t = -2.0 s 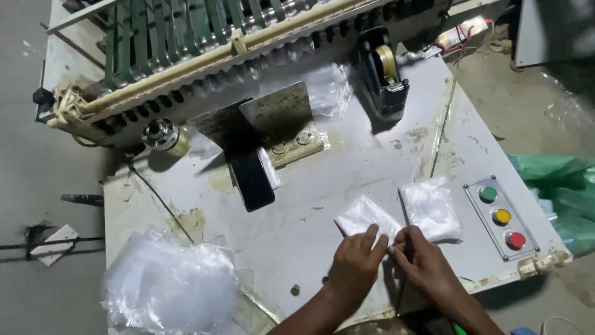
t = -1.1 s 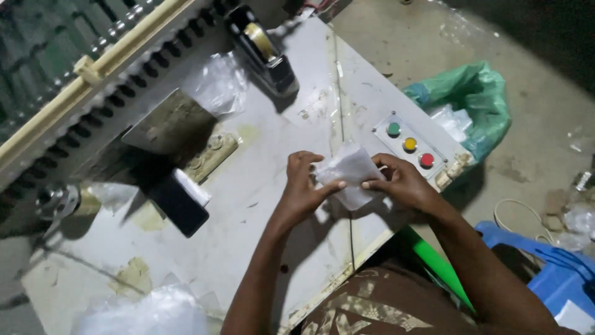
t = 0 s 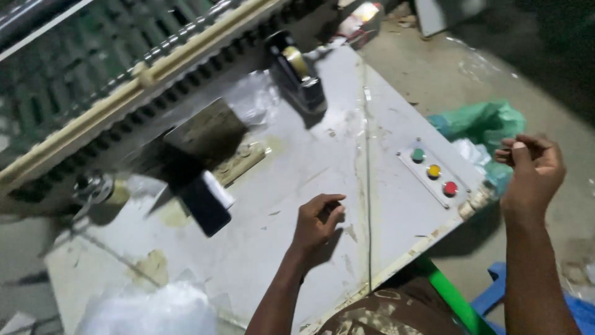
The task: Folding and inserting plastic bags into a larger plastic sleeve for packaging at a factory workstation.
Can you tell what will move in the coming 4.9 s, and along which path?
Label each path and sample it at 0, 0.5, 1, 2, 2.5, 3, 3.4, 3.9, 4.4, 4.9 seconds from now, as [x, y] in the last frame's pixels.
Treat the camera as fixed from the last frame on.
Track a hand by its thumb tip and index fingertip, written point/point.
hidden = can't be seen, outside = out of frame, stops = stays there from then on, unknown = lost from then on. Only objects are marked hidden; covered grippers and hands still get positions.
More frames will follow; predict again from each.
stack of clear plastic bags: [251, 98] [251, 98] [251, 98] [251, 98] [251, 98] [251, 98] [258, 96] [273, 99] [350, 195] [286, 294]
stack of clear plastic bags: hidden hidden hidden hidden hidden hidden hidden hidden [286, 136] [341, 208]
left hand: [343, 209]/[345, 200] [304, 206]/[306, 197] [306, 202]/[307, 192] [314, 202]/[317, 196] [315, 204]/[319, 199] [314, 203]/[318, 198] [307, 197]/[308, 186] [310, 182]/[280, 167] [326, 193]/[335, 185] [269, 300]/[271, 311]
right hand: [519, 145]/[520, 139] [292, 112]/[292, 119] [263, 85]/[253, 101] [275, 97]/[272, 108] [278, 98]/[270, 105] [280, 97]/[269, 106] [243, 83]/[250, 93] [286, 105]/[288, 96] [412, 185]/[398, 146] [308, 263]/[289, 241]

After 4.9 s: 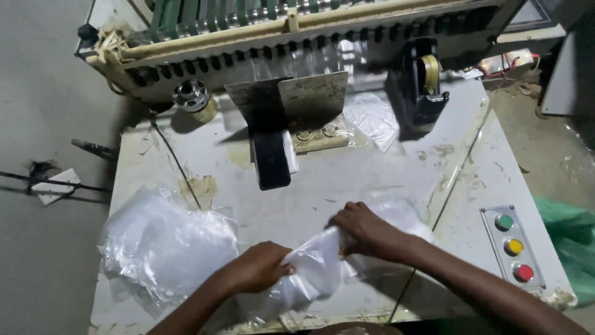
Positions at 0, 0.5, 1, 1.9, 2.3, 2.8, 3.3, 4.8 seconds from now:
stack of clear plastic bags: [307, 270] [287, 215] [295, 214] [348, 228] [352, 321] [346, 331] [331, 246] [328, 222]
stack of clear plastic bags: [395, 223] [410, 221] [413, 211] stops
left hand: [295, 266]/[291, 277] [278, 210]/[275, 212] [283, 227]/[281, 229] [319, 244]/[322, 237] outside outside/[312, 310] [296, 253]/[299, 223] [294, 249]/[301, 225]
right hand: [339, 255]/[332, 226] [404, 203]/[406, 190] [371, 129]/[374, 131] [335, 238]/[339, 231] outside/[379, 318] [377, 320]/[352, 311] [370, 257]/[363, 244] [350, 245]/[325, 223]

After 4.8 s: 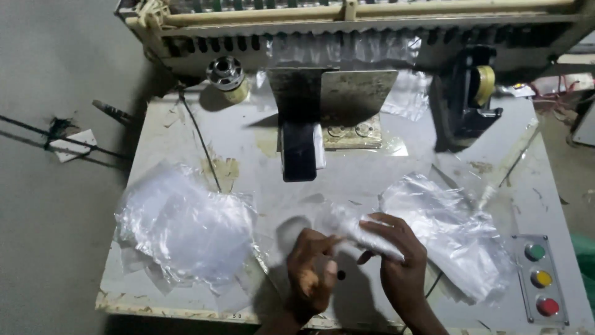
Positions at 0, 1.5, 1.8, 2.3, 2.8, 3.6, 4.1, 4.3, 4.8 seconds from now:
stack of clear plastic bags: [364, 233] [350, 253] [342, 253] [356, 258] [351, 304] [358, 242] [365, 244] [381, 243] [411, 287]
left hand: [329, 256]/[337, 233] [359, 265]/[350, 227] [350, 270]/[352, 233] [354, 269]/[339, 230] [348, 288]/[349, 280] [333, 258]/[361, 246] [364, 264]/[375, 252] [379, 273]/[391, 261] [399, 288]/[419, 277]
right hand: [387, 262]/[359, 233] [392, 244]/[383, 236] [335, 288]/[347, 242] [370, 272]/[370, 242] [370, 298]/[357, 288] [506, 91]/[497, 106] [492, 121]/[485, 133] [472, 154]/[466, 155] [424, 288]/[449, 274]

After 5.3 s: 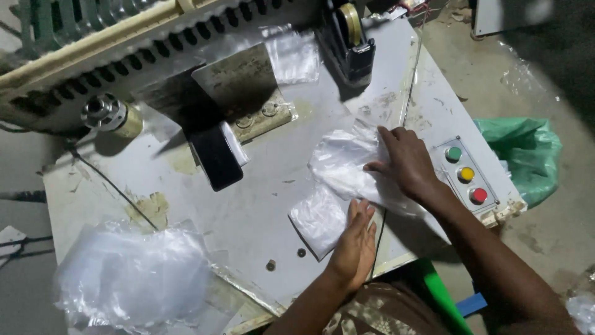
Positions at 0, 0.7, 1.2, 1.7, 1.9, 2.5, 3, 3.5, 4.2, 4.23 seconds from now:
stack of clear plastic bags: [364, 169] [349, 150] [336, 289] [335, 312] [315, 282] [289, 249] [320, 192] [289, 190] [327, 201] [326, 202]
left hand: [361, 213]/[353, 203] [341, 192]/[324, 177] outside [314, 325]/[306, 294] [303, 279]/[298, 289] [246, 266]/[219, 241] [193, 278]/[203, 273] [187, 271]/[193, 268] [175, 295]/[180, 271] [166, 298]/[167, 275]
right hand: [367, 168]/[379, 131] [357, 197]/[354, 179] [358, 276]/[346, 271] [340, 274]/[320, 296] [334, 270]/[324, 277] [303, 245]/[301, 239] [322, 206]/[321, 199] [288, 207]/[293, 196] [325, 204]/[330, 185] [324, 204]/[330, 186]

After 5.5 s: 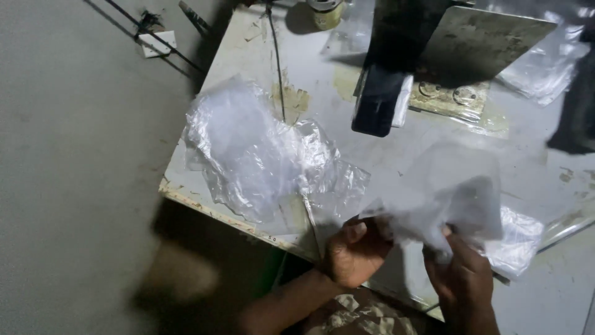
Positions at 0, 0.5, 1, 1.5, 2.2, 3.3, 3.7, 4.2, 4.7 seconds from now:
stack of clear plastic bags: [456, 195] [425, 225] [427, 241] [437, 239] [428, 238] [403, 277] [412, 227] [448, 225] [469, 215]
clear plastic sleeve: [409, 221] [421, 219] [427, 241] [437, 239] [428, 238] [403, 277] [412, 227] [448, 225] [469, 215]
crumpled clear plastic bag: hidden hidden hidden [470, 231] [533, 178] [457, 215] [448, 187] [459, 152] [459, 152]
left hand: [366, 232]/[375, 216] [445, 233]/[446, 231] [447, 271]/[460, 250] [429, 246]/[430, 206] [419, 247]/[409, 200] [401, 256]/[410, 234] [401, 213]/[412, 202] [432, 248]/[459, 241] [451, 242]/[476, 236]
right hand: [433, 250]/[436, 237] [432, 245]/[441, 233] [439, 242]/[427, 245] [474, 259]/[475, 234] [503, 226]/[528, 207] [416, 263]/[411, 242] [429, 219]/[433, 192] outside outside

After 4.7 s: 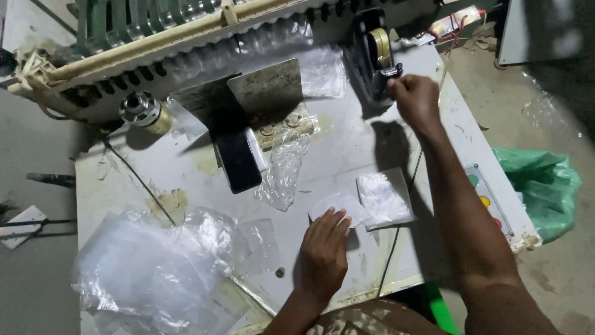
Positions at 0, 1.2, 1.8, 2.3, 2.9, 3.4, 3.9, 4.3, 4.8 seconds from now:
stack of clear plastic bags: [385, 198] [377, 211] hidden hidden hidden hidden hidden hidden hidden
stack of clear plastic bags: [337, 208] [381, 199] hidden hidden hidden hidden hidden hidden hidden
clear plastic sleeve: [337, 208] [381, 199] hidden hidden hidden hidden hidden hidden hidden
crumpled clear plastic bag: [284, 170] [284, 170] [284, 170] [284, 170] [310, 184] [288, 219] [270, 227] hidden hidden
long stack of clear plastic bags: [323, 73] [323, 73] [323, 73] [323, 73] [323, 73] [323, 73] [331, 60] [365, 103] [338, 224]
left hand: [341, 236]/[349, 220] [277, 253]/[256, 239] [193, 279]/[170, 257] [194, 251]/[187, 246] [315, 201]/[313, 198] [290, 235]/[291, 216] [263, 234]/[262, 215] [361, 99]/[371, 107] [355, 240]/[337, 247]
right hand: [393, 81]/[392, 95] [375, 215]/[402, 177] unknown

